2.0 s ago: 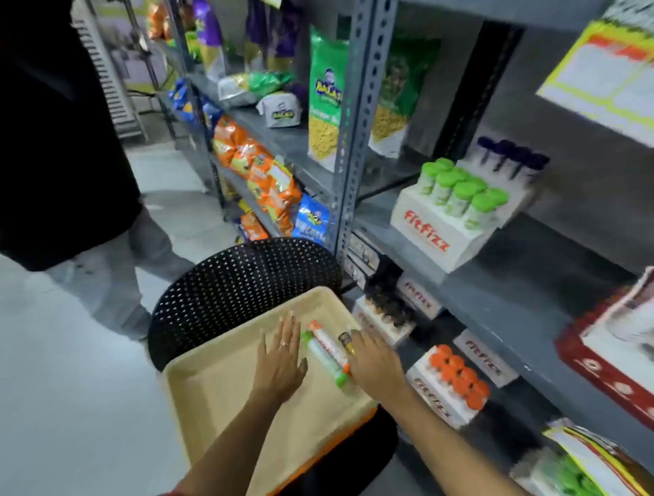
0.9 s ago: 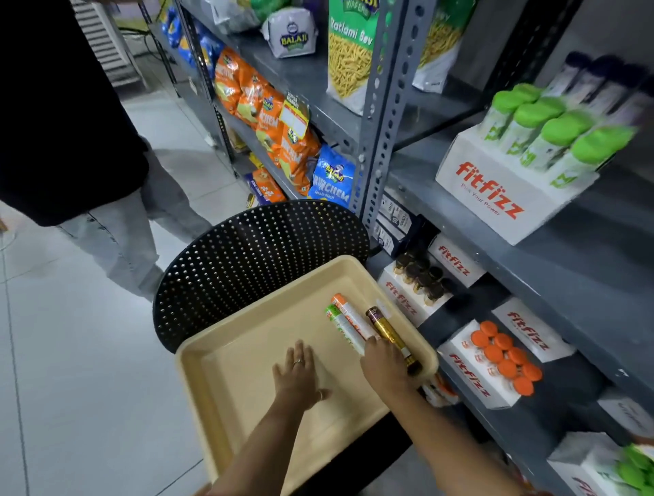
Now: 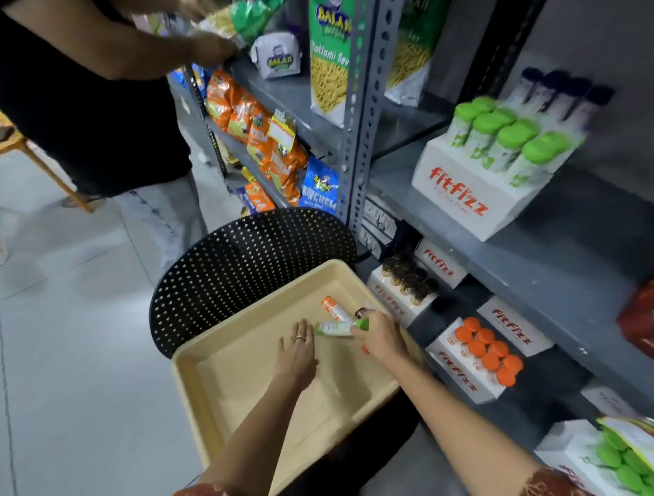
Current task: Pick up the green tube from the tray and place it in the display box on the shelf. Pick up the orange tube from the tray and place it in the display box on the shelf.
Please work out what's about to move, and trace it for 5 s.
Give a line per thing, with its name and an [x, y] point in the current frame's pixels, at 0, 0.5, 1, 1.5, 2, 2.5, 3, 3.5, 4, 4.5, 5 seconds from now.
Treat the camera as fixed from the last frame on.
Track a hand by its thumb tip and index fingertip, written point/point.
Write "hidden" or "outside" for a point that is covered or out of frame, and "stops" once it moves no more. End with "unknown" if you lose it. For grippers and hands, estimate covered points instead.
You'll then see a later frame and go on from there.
green-capped white tube: [340, 328] [501, 266] outside outside outside outside outside stops
orange-capped white tube: [342, 317] [342, 317] [342, 317] [342, 317] [342, 317] [342, 317] [342, 317] [342, 317] [342, 317] [340, 321] [364, 312]
left hand: [314, 356]/[305, 319] [442, 278]/[442, 234] [620, 328]/[592, 267] [617, 336]/[587, 278] [615, 336]/[586, 279] [615, 338]/[587, 280] [613, 345]/[588, 284] [408, 328]/[395, 281] [341, 384]/[320, 338] [348, 388]/[319, 340] [342, 370]/[323, 329]
right hand: [352, 327]/[361, 320] [541, 257]/[555, 257] outside outside outside outside outside [479, 297]/[466, 277] [372, 341]/[373, 329] [358, 345]/[361, 339] [374, 293]/[384, 307]

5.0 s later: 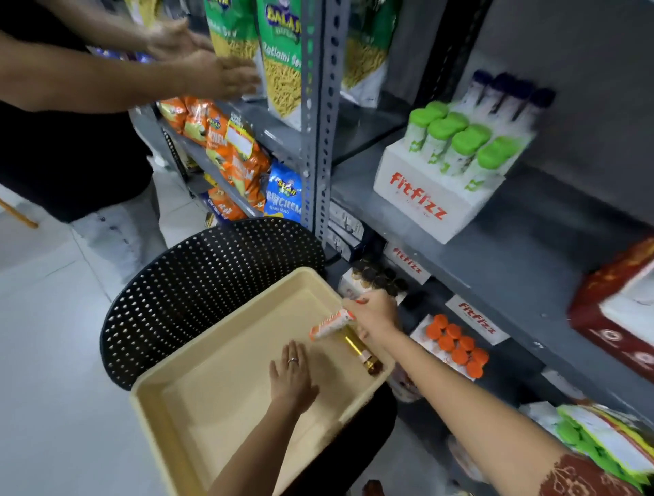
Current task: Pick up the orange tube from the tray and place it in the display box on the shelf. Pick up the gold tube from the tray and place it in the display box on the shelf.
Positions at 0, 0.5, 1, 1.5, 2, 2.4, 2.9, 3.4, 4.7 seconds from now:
orange-capped white tube: [334, 323] [548, 303] outside outside outside outside outside outside hidden
gold tube with dark cap: [360, 350] [360, 350] [360, 350] [360, 350] [360, 350] [360, 350] [360, 350] [360, 350] [348, 334]
left hand: [317, 381]/[295, 340] [426, 316]/[412, 272] [568, 338]/[551, 282] [572, 342]/[551, 290] [578, 346]/[556, 292] [578, 345]/[557, 292] [575, 346]/[554, 292] [575, 346]/[554, 292] [325, 373]/[304, 336]
right hand: [343, 302]/[354, 316] [552, 243]/[597, 262] outside outside outside outside outside outside [369, 355]/[367, 351]

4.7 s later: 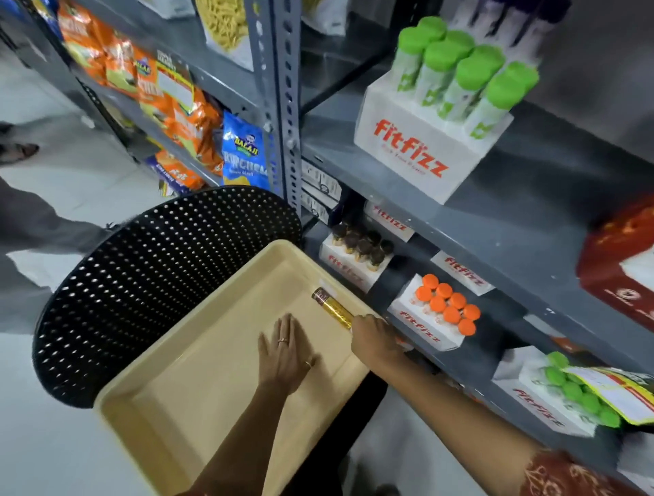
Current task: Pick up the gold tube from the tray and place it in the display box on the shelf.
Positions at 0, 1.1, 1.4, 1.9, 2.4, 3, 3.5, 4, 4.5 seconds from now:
gold tube with dark cap: [338, 311] [450, 308] outside outside outside outside outside outside outside
left hand: [316, 351]/[288, 314] [374, 312]/[365, 277] [519, 328]/[518, 286] outside outside outside outside outside outside
right hand: [363, 330]/[359, 324] [457, 299]/[470, 293] outside outside outside outside outside outside outside

